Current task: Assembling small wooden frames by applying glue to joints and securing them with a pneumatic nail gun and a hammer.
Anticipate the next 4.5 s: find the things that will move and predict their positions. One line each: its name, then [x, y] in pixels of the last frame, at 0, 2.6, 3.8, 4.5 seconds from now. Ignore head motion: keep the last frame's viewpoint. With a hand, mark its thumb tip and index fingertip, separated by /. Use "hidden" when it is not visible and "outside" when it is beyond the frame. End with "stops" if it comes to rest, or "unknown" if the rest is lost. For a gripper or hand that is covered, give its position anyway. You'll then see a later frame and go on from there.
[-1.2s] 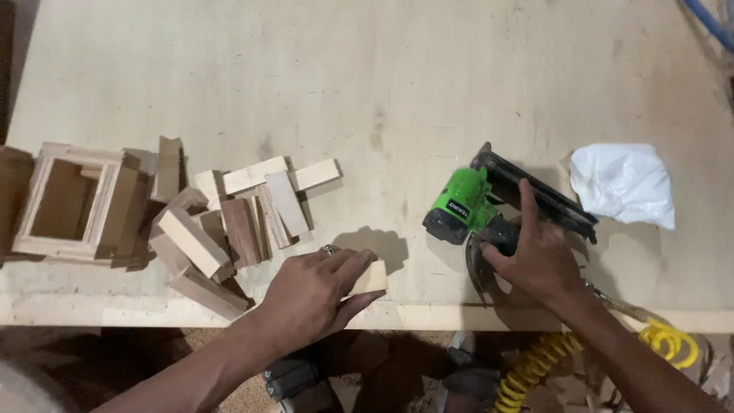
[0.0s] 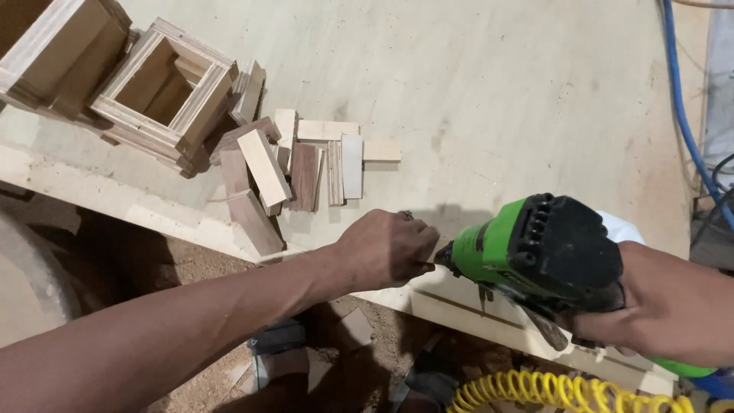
green pneumatic nail gun: [545, 258] [608, 319] stops
white plastic glue bag: [619, 227] [595, 248] [576, 240] [574, 243]
tan plywood strip: [264, 168] [275, 154] hidden hidden
left hand: [433, 263]/[423, 251] [278, 172]/[280, 125] outside outside
right hand: [551, 316]/[514, 281] [571, 235]/[590, 210] [586, 228]/[599, 223] [576, 238]/[608, 228]

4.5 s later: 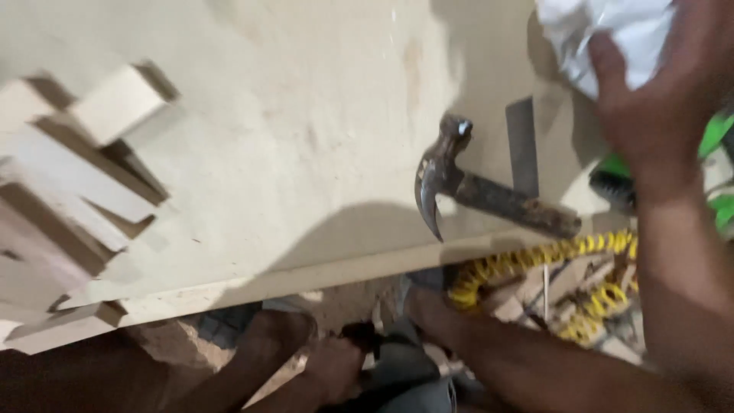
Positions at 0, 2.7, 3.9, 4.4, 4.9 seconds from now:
white plastic glue bag: [602, 34] outside stops
left hand: [365, 378]/[357, 362] [293, 370]/[282, 350] unknown
right hand: [598, 38]/outside [404, 310]/[404, 304] unknown

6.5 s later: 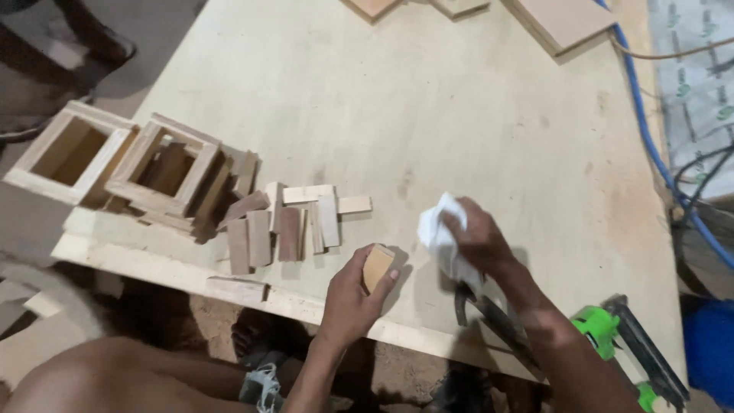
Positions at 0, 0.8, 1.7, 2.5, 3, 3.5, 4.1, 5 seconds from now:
white plastic glue bag: [443, 233] [443, 317] [445, 331] [559, 240] stops
tan plywood strip: [377, 267] [383, 321] [382, 312] [407, 275] [431, 244] [445, 234] [368, 195] [422, 245]
grey-faced plywood strip: [328, 220] [328, 220] [328, 220] [328, 220] [326, 209] [331, 206] [323, 251] [380, 229]
left hand: [395, 271]/[385, 250] [395, 339]/[405, 279] [392, 329]/[397, 269] [386, 263]/[405, 250] [349, 216]/[311, 201] [321, 199]/[337, 179] [321, 245]/[326, 224] [399, 239]/[388, 213]
right hand: [446, 213]/[447, 205] [445, 330]/[441, 309] [447, 343]/[443, 330] [451, 264]/[457, 240] [427, 246]/[418, 241] [446, 237]/[434, 223] [368, 200]/[371, 187] [416, 258]/[424, 232]

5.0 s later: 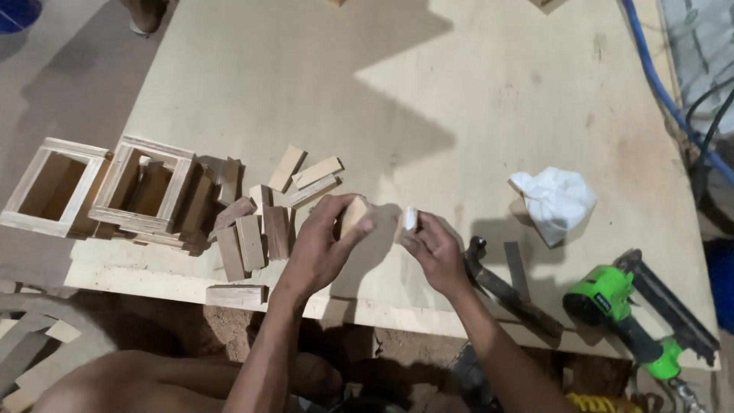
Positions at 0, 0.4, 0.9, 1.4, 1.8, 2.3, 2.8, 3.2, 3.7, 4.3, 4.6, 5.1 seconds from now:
green pneumatic nail gun: [625, 310] [625, 310] [625, 310] [625, 310] [625, 310] [625, 310] [625, 310] [625, 310] [627, 304] [642, 243] [479, 220] [435, 210]
grey-faced plywood strip: [354, 215] [397, 231] [403, 227] [404, 225] [406, 225] [406, 226] [406, 226] [412, 225] [402, 225] [392, 228] hidden hidden
left hand: [373, 223]/[361, 196] [399, 252]/[398, 225] [402, 246]/[401, 222] [399, 246]/[401, 221] [401, 243]/[403, 221] [402, 243]/[399, 222] [402, 244]/[395, 225] [404, 244]/[403, 221] [409, 242]/[394, 230] [408, 240]/[399, 227] [409, 241]/[389, 232] [410, 238]/[393, 232]
right hand: [403, 238]/[410, 210] [403, 244]/[401, 219] [404, 246]/[396, 224] [405, 247]/[397, 223] [405, 249]/[397, 222] [405, 246]/[400, 222] [400, 249]/[403, 228] [451, 243]/[464, 209] [611, 334]/[656, 295] [655, 302]/[676, 312] [492, 260]/[472, 231] [459, 240]/[468, 243]

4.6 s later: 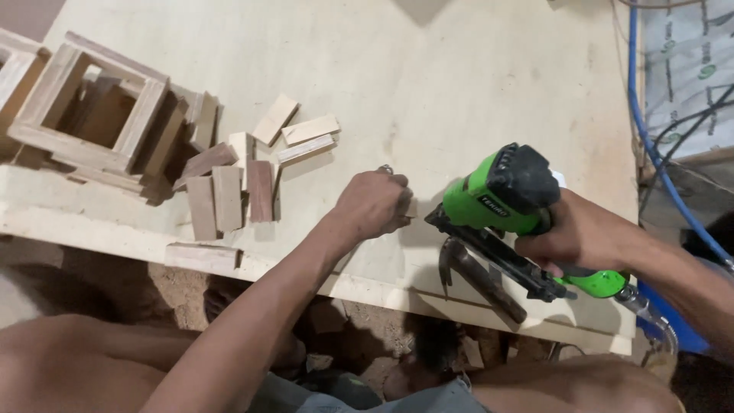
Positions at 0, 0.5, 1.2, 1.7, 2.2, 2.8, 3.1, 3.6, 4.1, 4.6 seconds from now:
green pneumatic nail gun: [510, 212] [469, 196] [473, 188] [476, 191] [564, 194] [606, 274] [583, 275] [616, 290] stops
claw hammer: [476, 275] [476, 275] [476, 275] [476, 275] [476, 275] [476, 275] [476, 275] [469, 262] [465, 259] [494, 245]
tan plywood strip: [413, 209] hidden hidden hidden [394, 200] [416, 178] [503, 159] [443, 194] [409, 181] [425, 202]
grey-faced plywood strip: hidden hidden hidden hidden hidden hidden [445, 157] [401, 193] [398, 144] [409, 172]
left hand: [411, 223]/[391, 210] [414, 220]/[396, 211] [414, 214]/[406, 213] [408, 218]/[398, 215] [402, 207]/[412, 180] [382, 172]/[373, 181] [468, 190]/[440, 107] [405, 144]/[413, 193] [385, 149]/[381, 118] [409, 183]/[399, 172]
right hand: [515, 254]/[490, 222] [486, 230]/[495, 234] [492, 223]/[470, 213] [487, 224]/[474, 212] [571, 234]/[579, 221] [588, 285]/[630, 263] [553, 293]/[581, 275] [473, 294]/[487, 259] [478, 278]/[477, 262] [505, 250]/[493, 269]

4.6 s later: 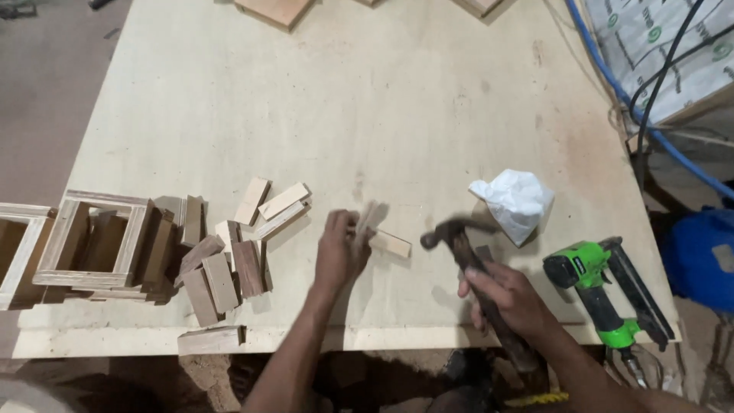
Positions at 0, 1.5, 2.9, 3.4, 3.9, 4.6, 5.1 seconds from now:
claw hammer: [470, 266] [459, 248] [453, 255] [379, 248] [391, 240] [458, 224] [433, 226]
tan plywood strip: [391, 243] [401, 240] [382, 227] [389, 224] [377, 216] [362, 205] [292, 149]
grey-faced plywood strip: [368, 220] [371, 252] [356, 242] [353, 239] [356, 239] [323, 215] [294, 206]
left hand: [371, 230]/[360, 222] [379, 267]/[369, 246] [365, 254]/[349, 243] [361, 256]/[344, 248] [362, 249]/[346, 240] [349, 218]/[345, 234] [265, 191]/[303, 204]
right hand: [469, 273]/[465, 293] [451, 267]/[454, 255] [450, 275]/[457, 263] [383, 271]/[368, 241] [391, 267]/[378, 230] [451, 247]/[464, 211] [436, 234]/[431, 218]

